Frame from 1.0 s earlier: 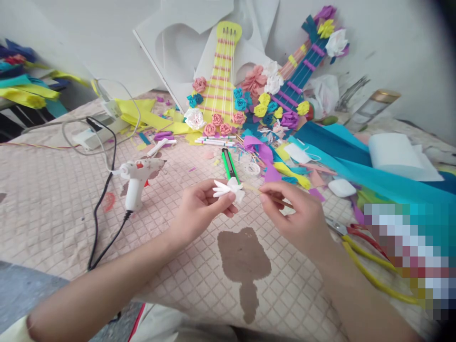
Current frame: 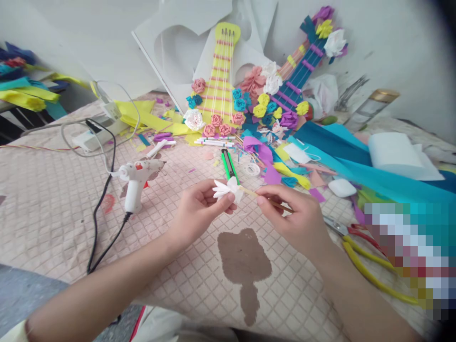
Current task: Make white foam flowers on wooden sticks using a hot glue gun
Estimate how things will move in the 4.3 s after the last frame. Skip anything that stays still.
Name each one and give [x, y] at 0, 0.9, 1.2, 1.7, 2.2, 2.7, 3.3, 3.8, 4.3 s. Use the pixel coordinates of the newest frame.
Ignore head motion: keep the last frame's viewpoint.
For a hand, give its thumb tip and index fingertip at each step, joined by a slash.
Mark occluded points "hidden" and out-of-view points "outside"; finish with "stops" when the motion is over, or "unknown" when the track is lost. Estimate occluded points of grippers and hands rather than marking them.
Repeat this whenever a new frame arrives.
white foam flower: [229, 192] [229, 192] [229, 192] [229, 191] [233, 198] [239, 203] [236, 216] stops
wooden stick: [264, 199] [262, 201] [262, 198] [260, 204] [275, 195] [275, 201] [305, 191] [256, 202] [248, 207]
left hand: [235, 196]/[232, 194] [237, 197]/[233, 193] [236, 197]/[232, 192] [236, 197]/[232, 189] [238, 206]/[235, 196] [240, 211]/[239, 202] [237, 218]/[239, 212] [236, 200]/[237, 191] [236, 199]/[235, 204]
right hand: [262, 200]/[257, 199] [257, 201]/[252, 202] [262, 200]/[256, 201] [262, 205]/[256, 208] [253, 205]/[254, 206] [248, 207]/[247, 200] [284, 175]/[283, 179] [250, 210]/[239, 209] [244, 215]/[241, 229]

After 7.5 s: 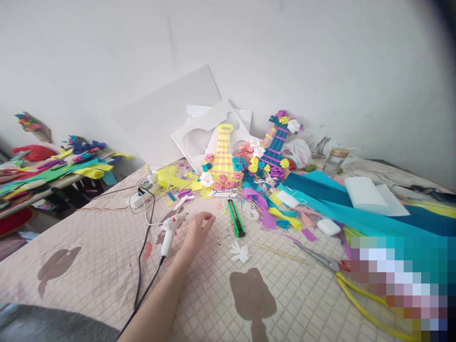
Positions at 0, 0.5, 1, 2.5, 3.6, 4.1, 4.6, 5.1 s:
white foam flower: [239, 252] [239, 252] [239, 252] [251, 255] [248, 215] [234, 211] [236, 213] [243, 221]
left hand: [214, 219]/[214, 221] [192, 205]/[214, 203] [210, 211]/[215, 223] [253, 254]/[255, 243] [247, 214]/[248, 210] [233, 210]/[234, 206] [235, 212]/[237, 209] [243, 219]/[244, 219]

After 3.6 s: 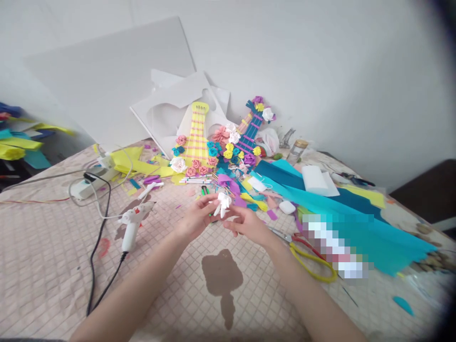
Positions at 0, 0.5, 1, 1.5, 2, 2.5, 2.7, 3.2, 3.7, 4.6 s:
white foam flower: [222, 203] [208, 200] [210, 203] [217, 210] [221, 214] [223, 214] [223, 215] [224, 219] [223, 219] [222, 223]
wooden stick: [249, 230] [249, 230] [249, 230] [249, 230] [249, 230] [246, 224] [244, 210] [235, 214] stops
left hand: [220, 203]/[222, 198] [206, 199]/[208, 194] [208, 201]/[211, 197] [216, 207]/[218, 206] [220, 211]/[222, 212] [222, 213]/[222, 213] [223, 215]/[223, 213] [225, 221]/[226, 218] [225, 221]/[225, 217] [226, 227]/[226, 218]
right hand: [222, 225]/[218, 211] [287, 179]/[285, 183] [262, 187]/[262, 186] [260, 204]/[256, 199] [262, 210]/[259, 213] [249, 229]/[251, 231] [248, 216]/[247, 218] [242, 218]/[238, 220] stops

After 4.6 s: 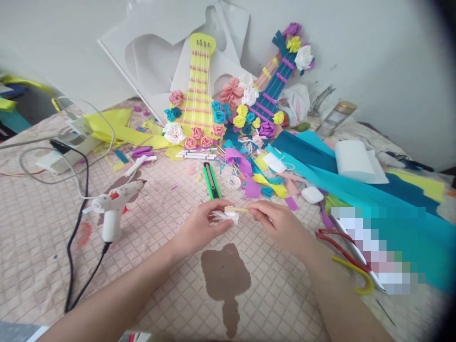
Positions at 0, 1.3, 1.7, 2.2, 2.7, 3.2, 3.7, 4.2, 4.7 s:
wooden stick: [243, 210] [241, 213] [239, 213] [241, 215] [244, 215] [245, 215] [246, 215] [247, 215] [250, 216]
left hand: [232, 221]/[233, 208] [229, 214]/[237, 214] [228, 213]/[234, 216] [228, 217]/[235, 211] [232, 222]/[234, 209] [231, 217]/[234, 216] stops
right hand: [254, 212]/[246, 213] [253, 213]/[246, 215] [250, 214]/[243, 215] [236, 219]/[233, 219] [239, 216]/[236, 221] [237, 218]/[233, 219] [239, 214]/[236, 220] stops

